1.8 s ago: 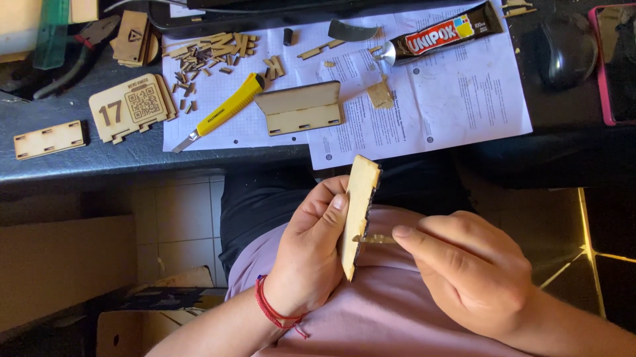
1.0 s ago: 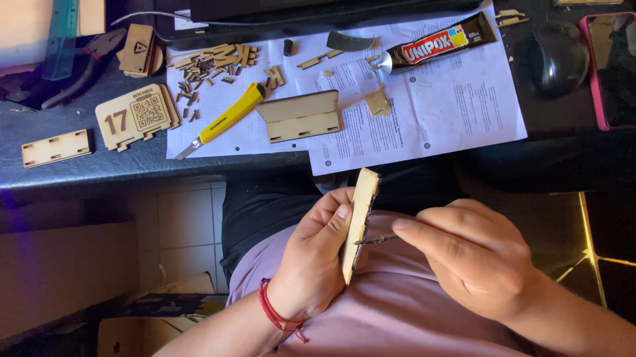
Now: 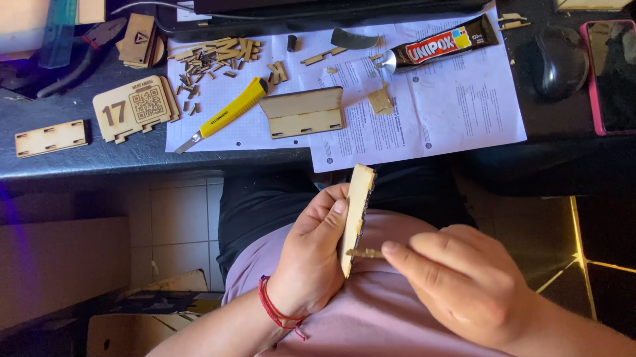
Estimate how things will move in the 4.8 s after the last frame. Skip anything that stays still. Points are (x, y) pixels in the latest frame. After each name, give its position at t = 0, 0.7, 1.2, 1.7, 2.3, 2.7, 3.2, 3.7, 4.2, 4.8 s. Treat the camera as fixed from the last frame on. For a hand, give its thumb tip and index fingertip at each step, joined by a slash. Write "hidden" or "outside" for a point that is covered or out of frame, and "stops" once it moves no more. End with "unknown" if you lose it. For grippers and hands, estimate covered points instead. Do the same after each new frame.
tabbed wooden panel engraved KM 656: (356, 219) (360, 221) (361, 223) (366, 232) (360, 223) (358, 221) (356, 220) stops
thin wooden glue stick: (378, 254) (384, 256) (381, 247) (379, 252) (377, 258) (383, 239) (372, 241) (394, 256) (378, 259) (390, 239)
right hand: (401, 260)/(391, 243) (400, 255)/(384, 251) (388, 247)/(373, 242) (396, 244)/(377, 235) (388, 254)/(389, 261) (392, 242)/(394, 231) (380, 243)/(380, 232) (406, 261)/(408, 244) (386, 265)/(386, 251) (397, 240)/(403, 230)

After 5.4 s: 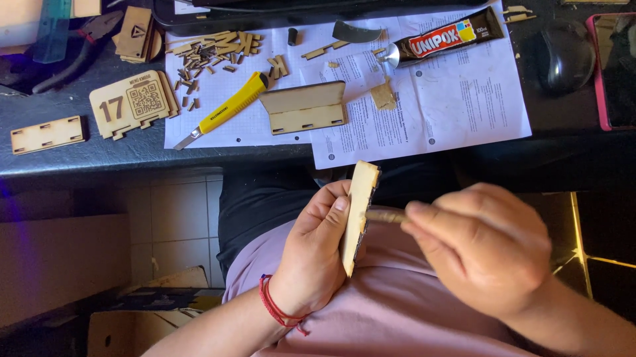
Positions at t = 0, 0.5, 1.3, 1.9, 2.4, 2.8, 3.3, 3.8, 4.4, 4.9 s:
tabbed wooden panel engraved KM 656: (358, 217) (303, 183) (322, 183) (293, 206) (302, 120) stops
thin wooden glue stick: (397, 216) (463, 107) (454, 105) stops
left hand: (344, 196)/(361, 193) (284, 172)/(297, 159) (273, 156)/(282, 159) (258, 165)/(276, 131) (262, 133)/(261, 101) (267, 121)/(268, 119) (269, 120)/(266, 119) (269, 118)/(264, 120) (250, 134)/(259, 133) (249, 136)/(257, 138)
right hand: (405, 213)/(414, 205) (476, 112)/(464, 103) (466, 77)/(444, 82) (338, 157)/(313, 135) (352, 113)/(351, 103) (352, 104)/(328, 100) (351, 104)/(330, 102) (342, 106)/(329, 102) (370, 115)/(355, 120) (368, 118)/(345, 120)

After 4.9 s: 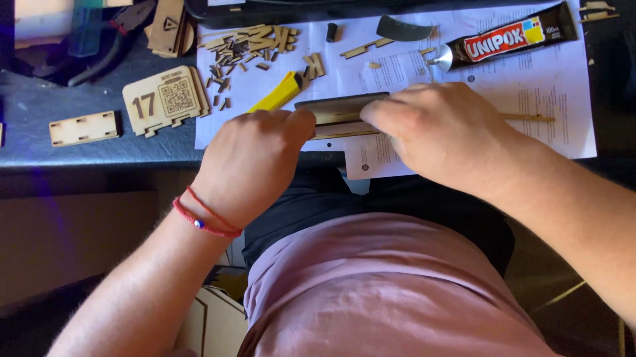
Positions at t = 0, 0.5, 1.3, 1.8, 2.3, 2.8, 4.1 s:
tabbed wooden panel engraved KM 656: (338, 127) (338, 124) (338, 127) (322, 96) (395, 159) (380, 336) (383, 291)
slotted wooden base with upright panel: (340, 109) (340, 109) (339, 114) (300, 83) (337, 171) outside (331, 317)
left hand: (281, 139)/(289, 142) (303, 130)/(290, 140) (302, 137)/(302, 127) (267, 157)/(272, 150) (309, 343)/(289, 279) outside/(331, 246) outside/(324, 210)
right hand: (410, 125)/(384, 126) (404, 125)/(385, 131) (395, 150)/(403, 98) (384, 185)/(413, 71) (349, 228)/(363, 109) outside/(330, 233) outside/(339, 216)

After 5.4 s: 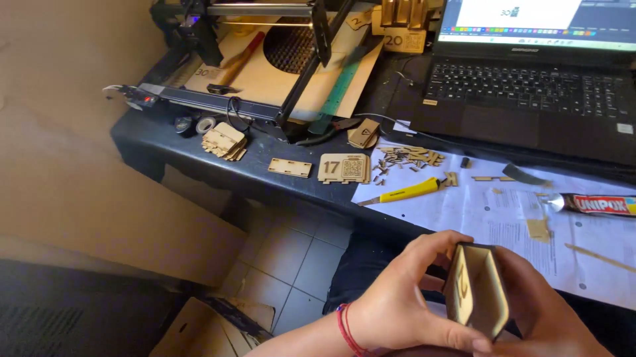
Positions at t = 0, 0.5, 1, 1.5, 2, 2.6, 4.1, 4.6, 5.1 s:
tabbed wooden panel engraved KM 656: (494, 291) (485, 288) (494, 292) (488, 290) (482, 293) (483, 294) (478, 284) (480, 291) (477, 293)
slotted wooden base with upright panel: (462, 288) (457, 280) (467, 277) (467, 278) (461, 282) (461, 283) (458, 274) (459, 281) (456, 284)
left hand: (476, 344)/(473, 245) (477, 337)/(460, 240) (494, 339)/(473, 242) (506, 343)/(458, 226) (499, 343)/(456, 235) (501, 341)/(465, 245) (504, 337)/(452, 219) (513, 336)/(458, 223) (511, 339)/(465, 231)
right hand: (471, 348)/(458, 248) (465, 353)/(460, 253) (486, 349)/(469, 247) (486, 340)/(466, 252) (474, 349)/(465, 260) (472, 349)/(466, 258) (452, 345)/(494, 246) (450, 353)/(492, 247) (444, 353)/(482, 254)

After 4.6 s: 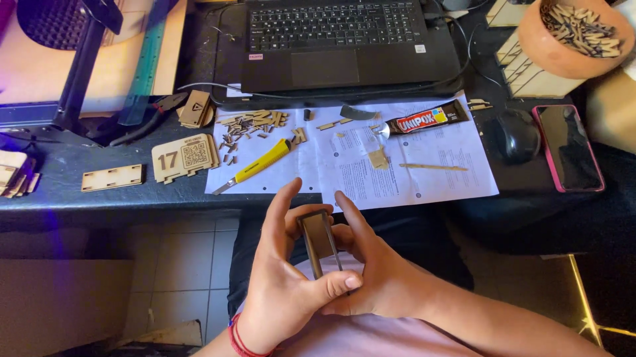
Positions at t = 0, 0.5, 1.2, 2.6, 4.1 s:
tabbed wooden panel engraved KM 656: (332, 243) (331, 246) (332, 245) (325, 195) (327, 201)
slotted wooden base with upright panel: (312, 242) (311, 245) (312, 244) (308, 194) (308, 199)
left hand: (355, 282)/(296, 184) (354, 286)/(304, 191) (353, 281)/(312, 200) (338, 211)/(308, 162) (337, 217)/(311, 168)
right hand: (322, 313)/(341, 192) (320, 314)/(336, 201) (319, 309)/(333, 203) (314, 253)/(331, 169) (313, 259)/(330, 173)

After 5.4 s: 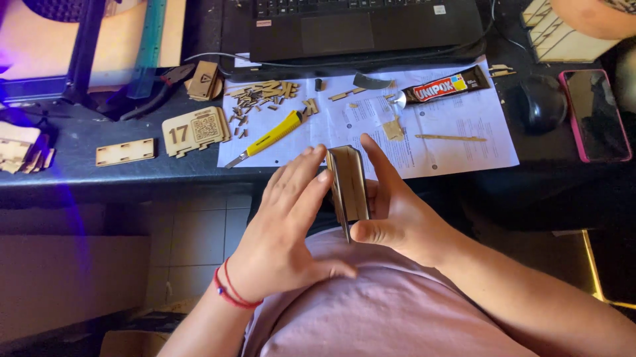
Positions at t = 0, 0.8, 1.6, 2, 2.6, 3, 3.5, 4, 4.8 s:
tabbed wooden panel engraved KM 656: (360, 185) (315, 151) (309, 181) (313, 245) (347, 225) (351, 224) (353, 221) (337, 202) (315, 161)
slotted wooden base with upright panel: (340, 190) (292, 155) (274, 196) (302, 196) (344, 180) (346, 183) (349, 181) (330, 168) (310, 133)
left hand: (357, 278)/(331, 173) (315, 205)/(228, 100) (281, 217)/(265, 115) (271, 206)/(269, 112) (331, 285)/(310, 177) (335, 272)/(311, 188) (339, 272)/(313, 189) (312, 238)/(297, 165) (307, 188)/(296, 184)
right hand: (359, 231)/(362, 138) (402, 218)/(364, 160) (420, 198)/(402, 181) (365, 290)/(372, 159) (363, 271)/(384, 184) (358, 262)/(389, 188) (366, 256)/(388, 185) (361, 238)/(364, 164) (406, 153)/(399, 114)

